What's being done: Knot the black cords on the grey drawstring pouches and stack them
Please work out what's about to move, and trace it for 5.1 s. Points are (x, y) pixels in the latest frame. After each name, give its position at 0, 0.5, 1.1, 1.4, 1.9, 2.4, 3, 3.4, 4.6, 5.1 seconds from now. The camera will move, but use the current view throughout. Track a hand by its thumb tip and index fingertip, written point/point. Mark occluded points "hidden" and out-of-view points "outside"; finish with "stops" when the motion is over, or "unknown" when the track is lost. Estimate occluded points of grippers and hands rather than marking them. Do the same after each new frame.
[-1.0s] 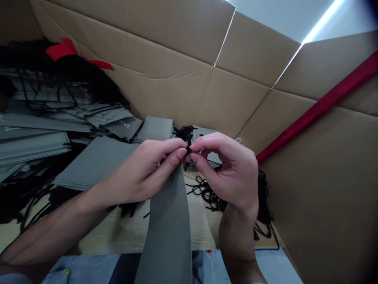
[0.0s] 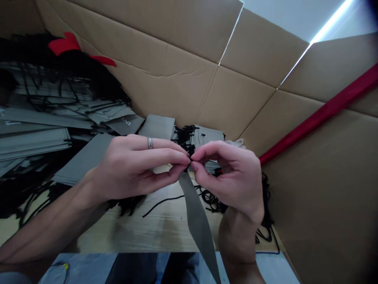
grey drawstring pouch with black cord: (200, 221) (199, 231) (198, 219) (202, 233) (174, 207) (168, 224) (158, 227) (165, 219) (173, 220) (182, 231)
left hand: (183, 165)/(187, 166) (180, 169)/(180, 170) (183, 168)/(179, 174) (183, 166)/(179, 173) (185, 162)/(185, 164) (182, 160)/(181, 169) unknown
right hand: (193, 164)/(192, 163) (191, 169)/(189, 170) (190, 175)/(188, 174) (188, 174)/(188, 170) (194, 158)/(191, 159) (195, 160)/(190, 167) (199, 161)/(198, 161) (196, 159)/(191, 164) (197, 157)/(189, 162) (196, 159)/(195, 162)

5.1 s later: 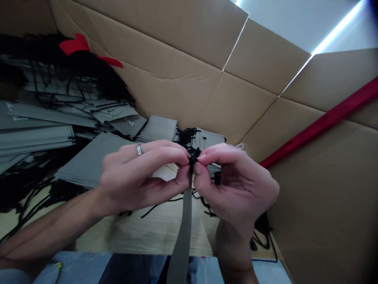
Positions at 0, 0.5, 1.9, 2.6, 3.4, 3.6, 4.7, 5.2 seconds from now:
grey drawstring pouch with black cord: (183, 233) (161, 231) (163, 235) (165, 228) (165, 203) (162, 210) (160, 204) (158, 197)
right hand: (199, 163)/(199, 165) (200, 162)/(201, 163) (200, 165)/(203, 166) (201, 160)/(202, 164) (194, 175)/(197, 170) (203, 172)/(198, 170) (194, 179)/(197, 168) (208, 156)/(198, 156)

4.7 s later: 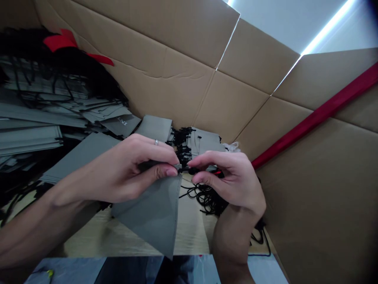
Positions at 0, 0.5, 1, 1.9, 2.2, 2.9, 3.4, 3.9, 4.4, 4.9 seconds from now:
grey drawstring pouch with black cord: (151, 205) (149, 198) (145, 206) (148, 208) (154, 204) (171, 197) (162, 203) (162, 187) (154, 208) (159, 223)
left hand: (176, 167)/(173, 180) (175, 168)/(170, 184) (171, 176)/(157, 191) (179, 161)/(169, 174) (179, 157)/(165, 170) (184, 157)/(185, 150) (181, 157)/(182, 155) (183, 157)/(187, 149) (182, 162)/(167, 175) (182, 157)/(171, 174)
right hand: (187, 179)/(189, 167) (200, 155)/(191, 156) (199, 151)/(187, 155) (197, 160)/(189, 163) (198, 152)/(191, 151) (193, 152)/(185, 158) (191, 155)/(186, 154) (190, 155)/(184, 158) (193, 149)/(184, 159) (194, 160)/(190, 142)

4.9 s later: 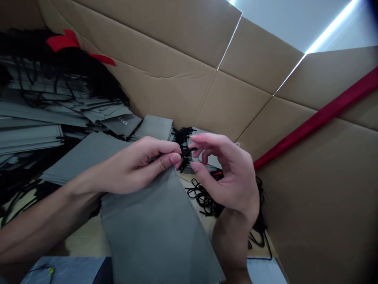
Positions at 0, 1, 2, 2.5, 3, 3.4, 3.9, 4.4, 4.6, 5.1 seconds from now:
grey drawstring pouch with black cord: (157, 225) (164, 219) (163, 143) (106, 151) (99, 165) (93, 158) (90, 157) hidden hidden hidden
stack of grey drawstring pouches: (84, 156) (84, 156) (84, 156) (84, 156) (84, 156) (84, 156) (84, 156) (60, 181) (62, 183) (67, 180)
left hand: (181, 158)/(169, 175) (182, 170)/(163, 185) (102, 79)/(111, 91) (105, 92)/(107, 108) (126, 123)/(116, 138) (114, 184)/(116, 164) (116, 183)/(118, 175) (110, 178)/(115, 174) (114, 182)/(116, 175) (112, 182)/(116, 173)
right hand: (193, 161)/(189, 142) (186, 161)/(190, 160) (208, 135)/(209, 134) (123, 157)/(133, 168) (131, 163)/(136, 175) (137, 171)/(136, 177) (135, 172)/(132, 176) (131, 174)/(127, 181) (129, 173)/(127, 182) (136, 173)/(121, 178)

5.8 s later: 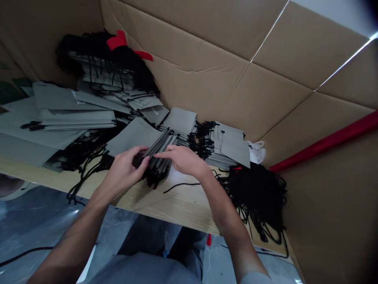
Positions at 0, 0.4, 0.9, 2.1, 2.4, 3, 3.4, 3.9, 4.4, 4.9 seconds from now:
right hand: (174, 158)/(153, 157) (172, 157)/(154, 158) (174, 157)/(155, 157) (172, 159)/(152, 156) (173, 157)/(152, 152) (177, 155)/(159, 154) (178, 158)/(161, 160) (178, 156)/(158, 156) (179, 156)/(159, 156) (179, 155)/(157, 148)

